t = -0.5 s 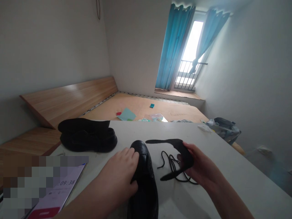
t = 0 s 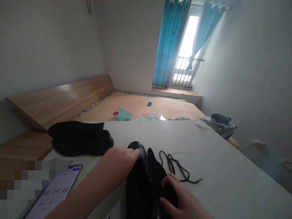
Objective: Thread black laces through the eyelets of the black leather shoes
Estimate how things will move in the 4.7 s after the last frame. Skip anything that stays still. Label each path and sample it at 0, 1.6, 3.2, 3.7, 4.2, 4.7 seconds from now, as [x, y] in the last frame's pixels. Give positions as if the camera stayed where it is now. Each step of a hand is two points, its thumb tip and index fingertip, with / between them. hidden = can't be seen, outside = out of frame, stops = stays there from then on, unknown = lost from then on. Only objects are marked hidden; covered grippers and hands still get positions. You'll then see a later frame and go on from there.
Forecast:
black leather shoe: [140, 182] [143, 184] [139, 171] [141, 172] [146, 180] [148, 182]
left hand: [137, 158]/[140, 157] [129, 183]/[149, 157] [126, 187]/[153, 161] [128, 186]/[155, 161] [133, 184]/[154, 161] [134, 182]/[153, 161]
right hand: [164, 198]/[163, 191] [161, 210]/[155, 208] unknown

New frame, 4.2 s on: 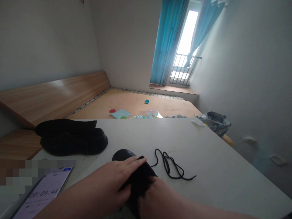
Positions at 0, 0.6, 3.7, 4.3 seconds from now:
black leather shoe: [139, 180] [141, 183] [139, 169] [136, 170]
black shoelace: [171, 165] [171, 165] [164, 162] [139, 149]
left hand: [125, 185]/[147, 161] [126, 183]/[147, 160] [135, 179]/[149, 172] [133, 143]/[136, 152]
right hand: [139, 202]/[140, 203] [149, 210]/[141, 213] [167, 159]/[170, 166] [145, 149]/[155, 157]

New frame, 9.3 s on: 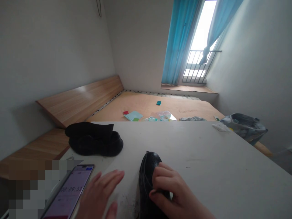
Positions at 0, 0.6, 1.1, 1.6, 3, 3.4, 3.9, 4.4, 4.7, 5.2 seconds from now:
black leather shoe: [150, 187] [155, 191] [155, 191] [155, 191] [155, 191] [151, 190] [149, 191] stops
black shoelace: [145, 173] [154, 169] [150, 163] [150, 168] [141, 163] [136, 166] [136, 167] [137, 166] [138, 166] [142, 175]
left hand: [108, 195]/[119, 173] [146, 165]/[142, 176] [120, 143]/[119, 142] [135, 164]/[133, 176] [127, 165]/[126, 174] [127, 174]/[128, 182] [133, 180]/[132, 193] [133, 180]/[131, 192] [135, 179]/[134, 191] [139, 180]/[138, 192]
right hand: [148, 190]/[163, 202] [159, 166]/[161, 180] [167, 150]/[160, 154] [164, 149]/[158, 156] [158, 160]/[154, 168] [149, 196]/[148, 189] [153, 195]/[148, 187] [153, 196]/[148, 186] [148, 195]/[146, 185] [153, 183]/[146, 184]

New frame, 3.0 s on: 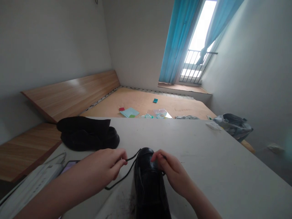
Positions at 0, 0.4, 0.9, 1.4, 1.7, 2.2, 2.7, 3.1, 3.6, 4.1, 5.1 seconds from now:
black leather shoe: [151, 186] [149, 184] [147, 184] [148, 185] [148, 185] [147, 186] [157, 196] stops
black shoelace: [139, 158] [134, 161] [134, 162] [134, 162] [135, 161] [139, 170] [156, 167] [163, 168] [163, 172] [163, 175] [188, 212]
left hand: [125, 160]/[124, 169] [125, 169]/[125, 177] [130, 175]/[129, 187] [131, 175]/[128, 187] [132, 174]/[132, 185] [136, 174]/[135, 187] [155, 170]/[155, 181] [156, 164]/[166, 163] [164, 173]/[172, 172] [161, 172]/[171, 174] [157, 208]/[155, 160]
right hand: [156, 155]/[152, 163] [147, 190]/[146, 183] [150, 189]/[146, 181] [150, 189]/[145, 180] [146, 188]/[144, 179] [150, 177]/[144, 178] [158, 169]/[157, 168] [167, 162]/[165, 171] [164, 170]/[163, 180] [161, 179]/[154, 185] unknown

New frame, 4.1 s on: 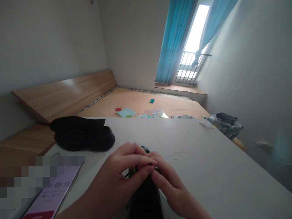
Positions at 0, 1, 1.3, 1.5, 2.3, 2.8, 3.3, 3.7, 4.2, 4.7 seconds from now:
black shoelace: [152, 167] [170, 195] [180, 210] [158, 141] [148, 164] [143, 167] [145, 167] [156, 170] [154, 171] [150, 170]
left hand: [150, 165]/[159, 166] [148, 200]/[148, 156] [150, 201]/[147, 158] [152, 183]/[149, 160] [110, 122]/[108, 141] [104, 123]/[104, 137] unknown

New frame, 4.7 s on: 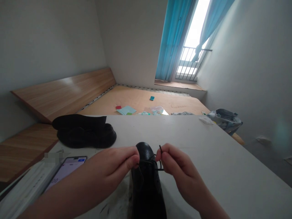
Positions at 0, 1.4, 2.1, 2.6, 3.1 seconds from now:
black leather shoe: [147, 181] [140, 183] [136, 168] stops
black shoelace: [151, 163] [139, 168] [154, 169] stops
left hand: [141, 158]/[139, 168] [131, 167]/[134, 170] [153, 177]/[164, 178] [154, 179]/[166, 166] [150, 173]/[158, 173]
right hand: [159, 154]/[155, 166] [146, 172]/[140, 175] unknown

